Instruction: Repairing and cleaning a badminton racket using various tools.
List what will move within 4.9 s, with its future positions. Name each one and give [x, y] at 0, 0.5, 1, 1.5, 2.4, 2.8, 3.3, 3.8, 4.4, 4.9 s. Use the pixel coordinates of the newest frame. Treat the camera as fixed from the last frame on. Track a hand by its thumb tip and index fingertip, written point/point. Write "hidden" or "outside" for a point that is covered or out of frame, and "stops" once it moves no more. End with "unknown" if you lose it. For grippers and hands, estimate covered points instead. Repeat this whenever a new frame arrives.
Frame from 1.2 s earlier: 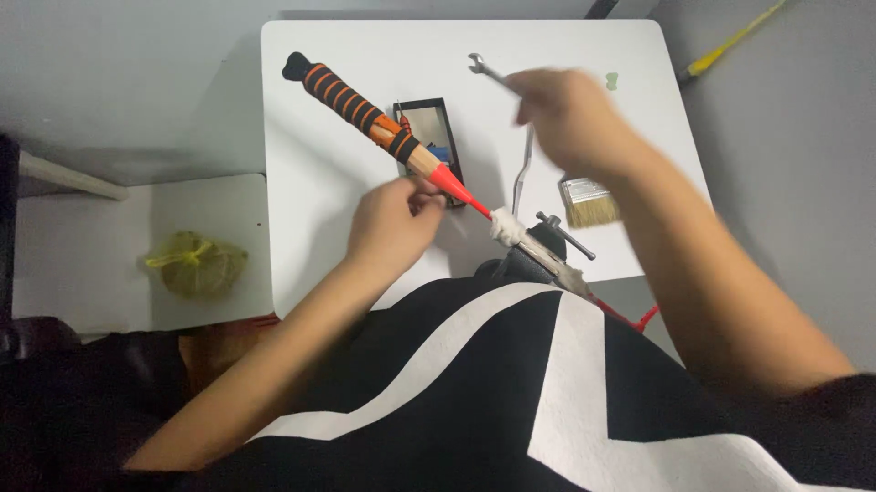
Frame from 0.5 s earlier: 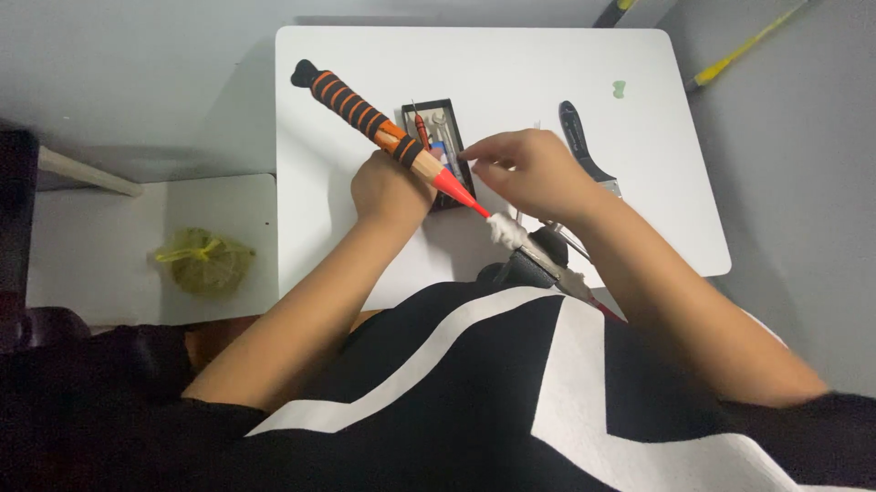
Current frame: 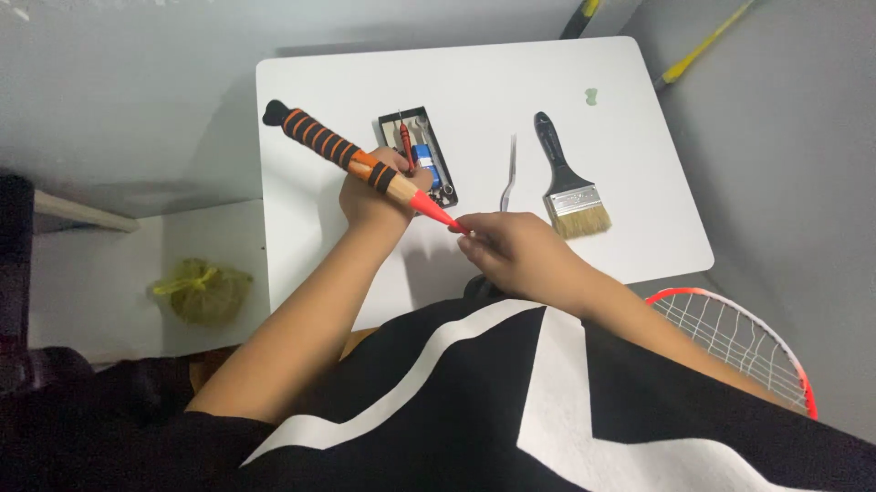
red precision screwdriver: [407, 144] [400, 139] [427, 239] [415, 169] [354, 153] [356, 154] [474, 211] [486, 210] [496, 207] [503, 207]
left hand: [426, 168]/[407, 169] [413, 164]/[400, 175] [428, 269]/[421, 282] [370, 167]/[364, 158] [352, 152]/[363, 133] [356, 151]/[368, 133] [446, 207]/[448, 188] [463, 217]/[462, 208] [472, 213]/[467, 198] [477, 211]/[472, 200]
right hand: [461, 245]/[455, 229] [460, 249]/[456, 235] [455, 255]/[451, 259] [432, 180]/[433, 178] [385, 155]/[392, 150] [381, 160]/[399, 153] [502, 217]/[492, 205] [507, 216]/[499, 207] stops

